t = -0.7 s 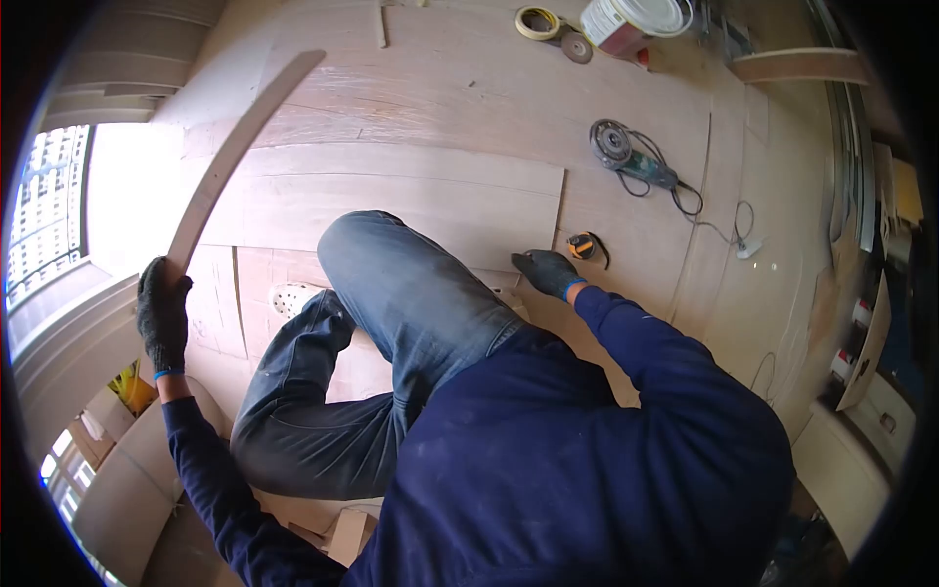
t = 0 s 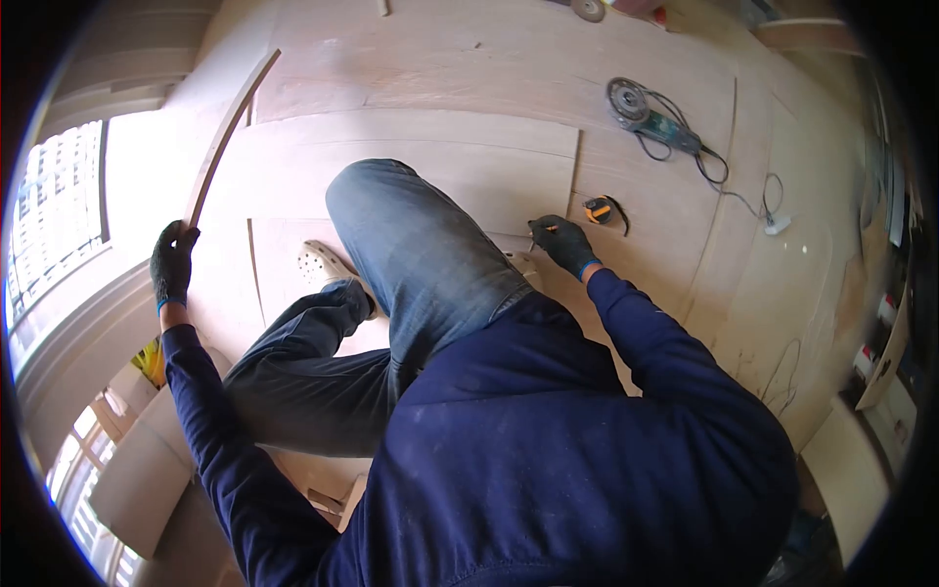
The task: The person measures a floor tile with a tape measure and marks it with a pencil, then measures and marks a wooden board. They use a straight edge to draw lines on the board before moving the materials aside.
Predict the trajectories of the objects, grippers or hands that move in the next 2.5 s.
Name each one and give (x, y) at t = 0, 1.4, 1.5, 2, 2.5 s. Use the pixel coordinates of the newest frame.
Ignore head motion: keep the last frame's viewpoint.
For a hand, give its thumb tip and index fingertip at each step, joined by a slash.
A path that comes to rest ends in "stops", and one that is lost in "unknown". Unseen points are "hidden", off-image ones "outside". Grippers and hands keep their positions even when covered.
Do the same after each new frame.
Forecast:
long thin wooden strip: (225, 135) (343, 83) (403, 41) (507, 16) (507, 16)
left hand: (193, 229)/(180, 225) (258, 144)/(249, 68) (238, 135)/(215, 63) (190, 230)/(156, 198) (158, 269)/(142, 261)
right hand: (535, 228)/(535, 228) (520, 113)/(531, 74) (550, 95)/(561, 62) (626, 27)/(638, 11) (496, 178)/(505, 146)

